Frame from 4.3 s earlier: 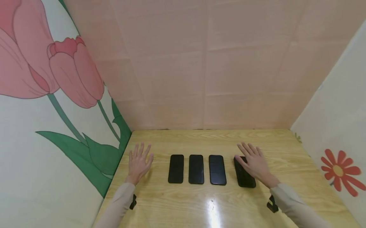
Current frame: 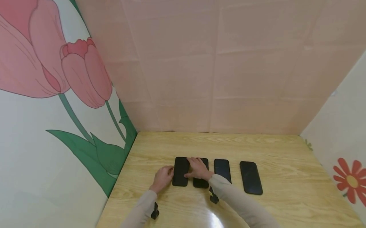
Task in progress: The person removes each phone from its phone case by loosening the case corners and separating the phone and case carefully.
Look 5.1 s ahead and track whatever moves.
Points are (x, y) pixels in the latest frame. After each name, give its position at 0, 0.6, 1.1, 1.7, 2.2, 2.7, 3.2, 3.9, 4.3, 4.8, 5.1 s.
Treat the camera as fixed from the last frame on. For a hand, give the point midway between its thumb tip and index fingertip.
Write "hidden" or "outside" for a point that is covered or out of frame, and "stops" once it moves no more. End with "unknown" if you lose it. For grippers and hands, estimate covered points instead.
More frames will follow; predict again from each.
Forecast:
black smartphone: (181, 171) (181, 171) (181, 170) (182, 170) (184, 170) (184, 168) (186, 166) (193, 165) (198, 164) stops
left hand: (180, 169) (184, 168) (183, 167) (183, 168) (184, 165) (185, 163) (188, 161) (196, 161) (202, 161) stops
right hand: (192, 167) (193, 164) (192, 160) (194, 159) (196, 159) (196, 157) (199, 156) (204, 152) (208, 149) (213, 151) (212, 151)

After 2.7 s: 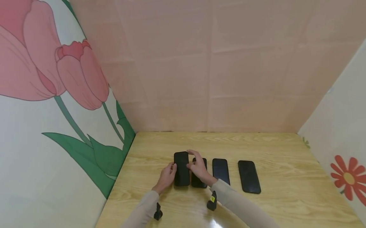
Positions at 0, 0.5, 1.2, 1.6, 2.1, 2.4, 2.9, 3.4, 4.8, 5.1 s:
black smartphone: (182, 168) (184, 166) (190, 165) (195, 164) (198, 165) (197, 164) (196, 165) (195, 165) (191, 157) (192, 157)
left hand: (183, 163) (186, 161) (194, 161) (200, 161) (203, 163) (202, 162) (199, 163) (199, 162) (195, 155) (196, 156)
right hand: (194, 157) (197, 156) (202, 152) (205, 149) (211, 151) (210, 150) (207, 151) (206, 151) (205, 160) (206, 161)

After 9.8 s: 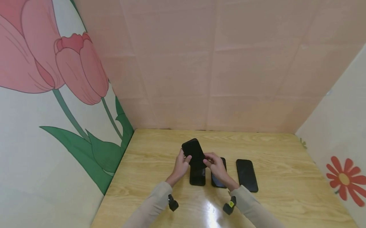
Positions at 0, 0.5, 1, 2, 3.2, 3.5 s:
black smartphone: (194, 155) (193, 156) (192, 156) (193, 159) (201, 157) (201, 156)
black phone case: hidden (191, 153) (190, 154) (191, 157) (186, 163) (186, 163)
left hand: (197, 152) (195, 152) (194, 153) (193, 153) (188, 156) (187, 156)
right hand: (209, 158) (208, 158) (208, 160) (208, 164) (214, 163) (215, 162)

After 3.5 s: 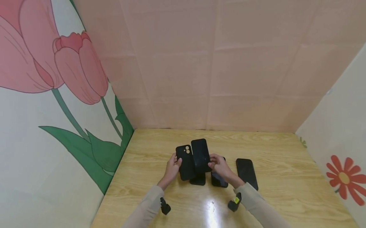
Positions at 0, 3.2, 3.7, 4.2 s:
black smartphone: (201, 156) hidden (199, 143) (198, 143)
black phone case: (186, 162) (183, 169) stops

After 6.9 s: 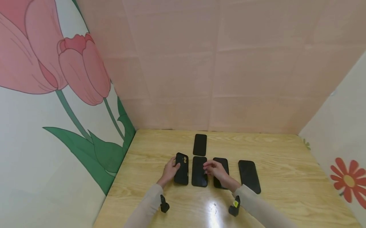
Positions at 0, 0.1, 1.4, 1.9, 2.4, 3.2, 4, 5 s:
left hand: (185, 160) (185, 160) (180, 161) (185, 163) (189, 164) stops
right hand: (213, 167) (213, 167) (215, 169) (212, 166) (212, 162) (211, 165) (211, 162) (212, 156)

